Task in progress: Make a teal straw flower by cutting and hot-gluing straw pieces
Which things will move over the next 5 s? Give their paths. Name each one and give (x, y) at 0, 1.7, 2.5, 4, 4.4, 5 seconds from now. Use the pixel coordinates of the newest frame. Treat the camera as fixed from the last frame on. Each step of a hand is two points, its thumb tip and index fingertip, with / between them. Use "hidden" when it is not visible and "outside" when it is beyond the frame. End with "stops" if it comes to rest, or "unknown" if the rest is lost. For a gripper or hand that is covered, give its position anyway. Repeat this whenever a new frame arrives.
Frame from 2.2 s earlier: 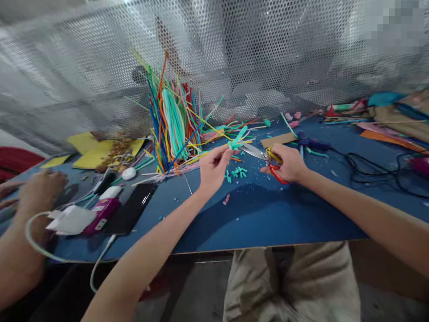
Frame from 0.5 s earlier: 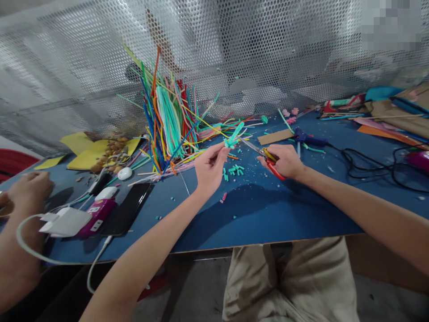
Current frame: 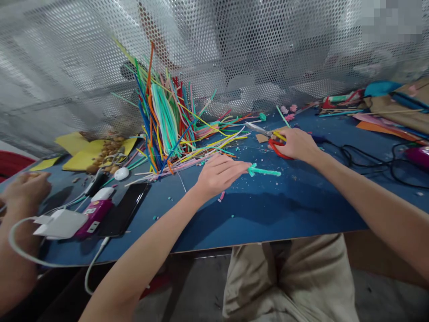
red and yellow scissors: (270, 136) (262, 148) stops
blue hot glue gun: (315, 139) (324, 108) (312, 111) (321, 117) (323, 111) hidden
teal straw flower: (258, 171) (235, 156) stops
pale mint straw: (284, 117) (312, 93) (302, 83) (326, 89) (305, 84) (281, 122)
left hand: (243, 173)/(249, 171) (231, 165)/(227, 167) stops
right hand: (270, 146)/(276, 142) (314, 115)/(321, 114) (308, 122)/(316, 110) (307, 116)/(310, 119) (309, 123)/(316, 122) unknown

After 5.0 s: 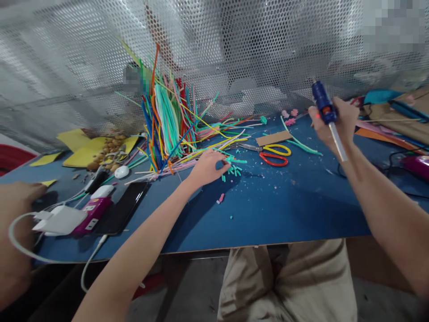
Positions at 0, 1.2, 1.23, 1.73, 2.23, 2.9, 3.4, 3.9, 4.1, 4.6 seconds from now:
blue hot glue gun: hidden (280, 137) (281, 135) (271, 149) (272, 151) (272, 151) (287, 143) (302, 147) stops
teal straw flower: (233, 160) (229, 160) (227, 162) (231, 172) (234, 176) (232, 177) (236, 180) (234, 190) (231, 195) (238, 180)
left hand: (230, 166)/(225, 167) (223, 157)/(229, 153) (223, 156)/(228, 152) (230, 159)/(229, 153) (233, 161)/(229, 155) (232, 162)/(230, 157) (234, 162)/(232, 159) (240, 170)/(237, 167) (241, 171)/(237, 169) (241, 168)/(240, 164)

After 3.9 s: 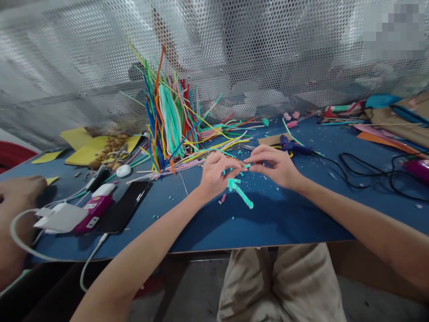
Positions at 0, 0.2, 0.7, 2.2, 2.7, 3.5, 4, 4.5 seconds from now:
teal straw flower: (237, 190) (235, 195) (241, 180) (251, 159) stops
right hand: (251, 170)/(246, 163) (251, 172)/(248, 166) (258, 156)/(257, 156) (264, 153)/(275, 149) (261, 162)/(271, 162) (263, 163)/(267, 152) (260, 164)/(261, 157) (260, 164)/(259, 159)

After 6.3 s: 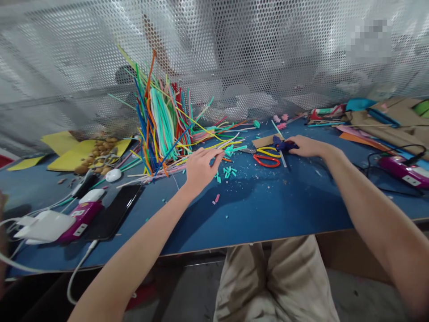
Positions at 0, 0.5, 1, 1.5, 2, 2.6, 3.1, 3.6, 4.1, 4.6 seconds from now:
red and yellow scissors: (257, 152) (257, 152) (257, 152) (256, 153) (258, 154) (264, 134) (246, 152) (246, 153) (245, 153) (253, 146)
blue hot glue gun: (284, 145) (304, 135) (292, 143) stops
teal straw flower: (231, 150) (232, 150) (231, 150) (232, 150) (231, 151) (226, 147) stops
left hand: (223, 155)/(223, 154) (223, 156)/(223, 154) (223, 155)/(222, 153) (223, 156)/(223, 153) (222, 156)/(223, 153) (219, 152)/(218, 150) stops
right hand: (289, 152)/(284, 144) (312, 140)/(308, 132) (302, 138)/(292, 139) (270, 161)/(267, 154) (270, 162)/(272, 159) (259, 148)/(269, 144) (242, 166)/(253, 154) (241, 166)/(253, 158) (241, 166)/(255, 163) (252, 153)/(262, 159)

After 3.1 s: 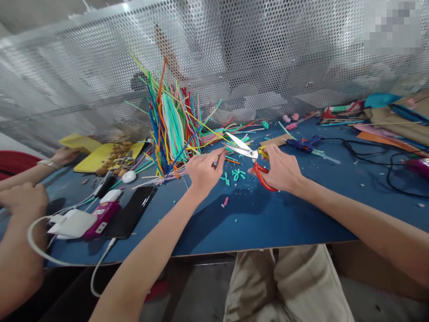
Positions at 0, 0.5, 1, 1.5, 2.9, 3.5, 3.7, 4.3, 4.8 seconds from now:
red and yellow scissors: (257, 156) (256, 156) (256, 157) (264, 149) (275, 161) stops
teal straw flower: (232, 148) (233, 148) (233, 148) (234, 147) (249, 165) (248, 167) (248, 167) (244, 156) (246, 159)
left hand: (224, 154)/(223, 151) (225, 155)/(225, 151) (225, 155)/(226, 152) (227, 155)/(226, 152) (242, 169)/(242, 166) (241, 170)/(244, 168) (242, 170)/(244, 168) (234, 161)/(234, 160) (236, 163)/(236, 162)
right hand: (251, 169)/(263, 156) (251, 169)/(263, 160) (251, 168)/(265, 166) (262, 155)/(273, 161) (261, 167)/(257, 167) (255, 165)/(254, 165) (256, 164)/(254, 164) (261, 164)/(259, 165) (261, 159)/(260, 151)

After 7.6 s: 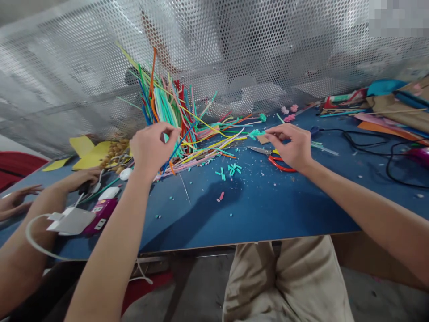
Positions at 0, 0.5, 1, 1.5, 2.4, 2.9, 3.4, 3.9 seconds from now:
red and yellow scissors: (269, 154) (269, 154) (269, 154) (269, 154) (269, 154) (266, 154) (258, 153) (242, 151)
teal straw flower: (255, 134) (255, 136) (246, 143) (240, 156) (233, 151) (234, 151) (226, 143) (225, 142)
left hand: (179, 133)/(174, 136) (196, 168)/(191, 169) (232, 156)/(232, 142) (234, 162)/(235, 157) (227, 156)/(225, 156) (227, 156)/(227, 155) (221, 150)/(221, 148) (221, 149)/(222, 144)
right hand: (269, 136)/(266, 135) (267, 136)/(264, 136) (259, 144)/(257, 143) (253, 154)/(253, 154) (292, 139)/(288, 139) (284, 161)/(274, 144) unknown

